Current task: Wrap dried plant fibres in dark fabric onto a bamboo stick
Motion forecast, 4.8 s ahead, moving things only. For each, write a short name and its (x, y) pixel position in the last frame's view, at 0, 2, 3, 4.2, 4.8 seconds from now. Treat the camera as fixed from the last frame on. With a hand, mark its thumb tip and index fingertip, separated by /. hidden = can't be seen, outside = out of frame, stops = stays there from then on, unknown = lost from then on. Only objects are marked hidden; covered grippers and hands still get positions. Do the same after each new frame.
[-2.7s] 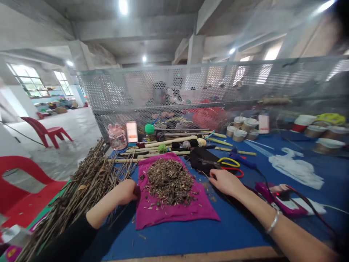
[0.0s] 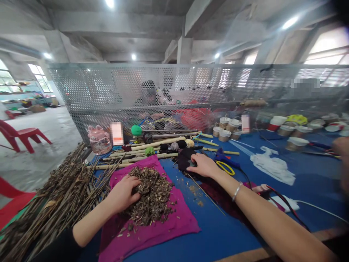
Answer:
red and yellow handled scissors: (221, 167) (210, 161) (187, 143) stops
dark floral fabric: (189, 160) (186, 172) (182, 171) (194, 168) (193, 165)
left hand: (137, 193)/(142, 186) (167, 173)/(168, 169) (165, 173)/(168, 168) (192, 151)/(190, 151) (183, 142)/(181, 146)
right hand: (189, 167)/(193, 163) (216, 165)/(213, 158) (187, 172)/(190, 162) (210, 146)/(212, 148) (212, 141)/(209, 141)

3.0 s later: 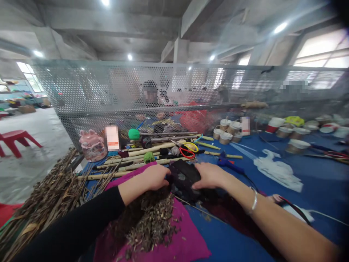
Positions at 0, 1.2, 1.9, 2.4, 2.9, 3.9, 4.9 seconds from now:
dark floral fabric: (185, 180) (198, 177) (198, 174) (204, 178) (202, 188) (197, 159) (199, 187)
left hand: (167, 185)/(170, 177) (197, 159)/(194, 159) (186, 149)/(184, 152) (206, 164)/(196, 162) unknown
right hand: (191, 181)/(193, 170) (214, 152)/(216, 153) (218, 147)/(215, 147) (215, 145)/(213, 145) (198, 173)/(209, 176) (228, 135)/(237, 126) (187, 148)/(183, 144)

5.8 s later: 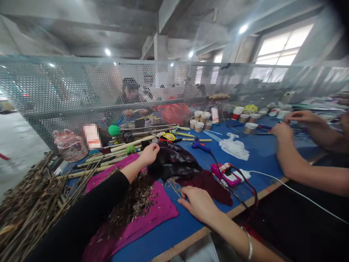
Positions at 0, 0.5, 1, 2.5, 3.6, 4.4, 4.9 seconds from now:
magenta cloth: (130, 207) (130, 207) (130, 207) (108, 223) (114, 216) stops
pile of dried plant fibres: (128, 196) (128, 196) (128, 196) (116, 205) (111, 203) stops
dark floral fabric: (172, 162) (168, 158) (164, 153) (168, 166) (157, 169) stops
left hand: (158, 149)/(160, 152) (143, 129)/(143, 132) (151, 133)/(152, 136) (146, 180)/(150, 173) (51, 213)/(67, 195) (75, 199)/(74, 196) (70, 199)/(72, 200)
right hand: (181, 199)/(185, 199) (197, 185)/(199, 184) (168, 138)/(168, 141) (127, 236)/(131, 205) (145, 179)/(145, 177) (140, 189)/(140, 191) (138, 194)/(138, 198)

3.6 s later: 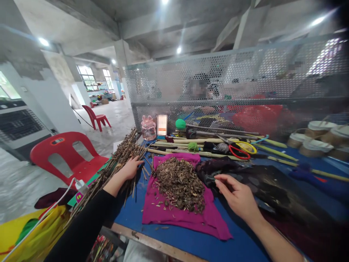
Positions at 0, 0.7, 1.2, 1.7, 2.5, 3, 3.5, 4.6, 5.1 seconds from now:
magenta cloth: (179, 196) (179, 196) (179, 196) (179, 196) (181, 196) (179, 193) (167, 194) (182, 200) (182, 200)
pile of dried plant fibres: (179, 185) (179, 185) (179, 185) (179, 185) (180, 185) (180, 184) (171, 182) (190, 190) (190, 190)
dark floral fabric: (229, 176) (229, 176) (229, 176) (229, 176) (229, 176) (229, 176) (229, 176) (256, 190) (224, 177)
left hand: (136, 168)/(144, 162) (149, 167)/(148, 164) (147, 165)/(147, 167) (143, 163)/(143, 162) (155, 165)/(154, 164) (150, 161)/(148, 163) (146, 152)/(143, 152) (239, 186)/(234, 178) unknown
right hand: (217, 182)/(214, 180) (211, 189)/(207, 190) (207, 193)/(203, 195) (206, 193)/(203, 196) (206, 193)/(203, 196) (213, 211)/(213, 212) (202, 203)/(204, 195) (266, 181)/(263, 183) (267, 230)/(261, 227)

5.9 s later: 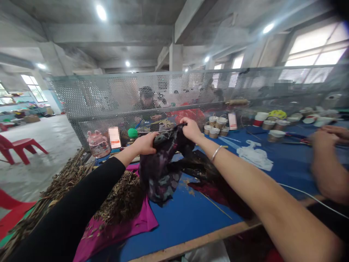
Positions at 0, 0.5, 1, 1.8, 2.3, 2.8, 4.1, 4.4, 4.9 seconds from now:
dark floral fabric: (162, 162) (170, 135) (179, 131) (189, 188) (197, 195) (189, 185) (187, 187) (185, 186) (179, 191)
left hand: (157, 148)/(159, 135) (145, 116)/(148, 117) (155, 113)/(151, 122) (178, 224)/(172, 228) (164, 168)/(162, 168) (173, 167)/(169, 163) (189, 187)/(179, 171) (192, 162)/(193, 164) (179, 156)/(175, 162)
right hand: (183, 128)/(180, 125) (202, 106)/(199, 104) (213, 105)/(208, 105) (247, 193)/(229, 191) (243, 199)/(226, 190) (203, 169)/(208, 170) (210, 163)/(209, 163) (215, 156)/(211, 156) (179, 165)/(173, 156)

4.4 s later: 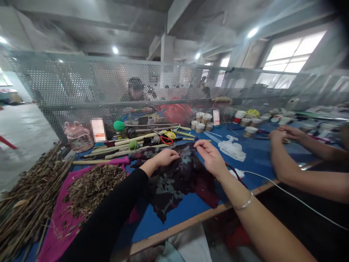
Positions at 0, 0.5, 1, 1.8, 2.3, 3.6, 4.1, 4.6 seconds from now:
dark floral fabric: (170, 176) (163, 181) (155, 173) (165, 162) (155, 156) (154, 176) stops
left hand: (178, 153)/(179, 156) (165, 148)/(161, 154) (157, 135)/(147, 145) (151, 140)/(144, 146) (136, 132)/(139, 129) (165, 210)/(157, 203) (156, 218)/(158, 202) (158, 221)/(158, 206)
right hand: (199, 147)/(195, 147) (165, 157)/(160, 148) (165, 142)/(171, 151) (202, 162)/(204, 169) (177, 147)/(175, 145) unknown

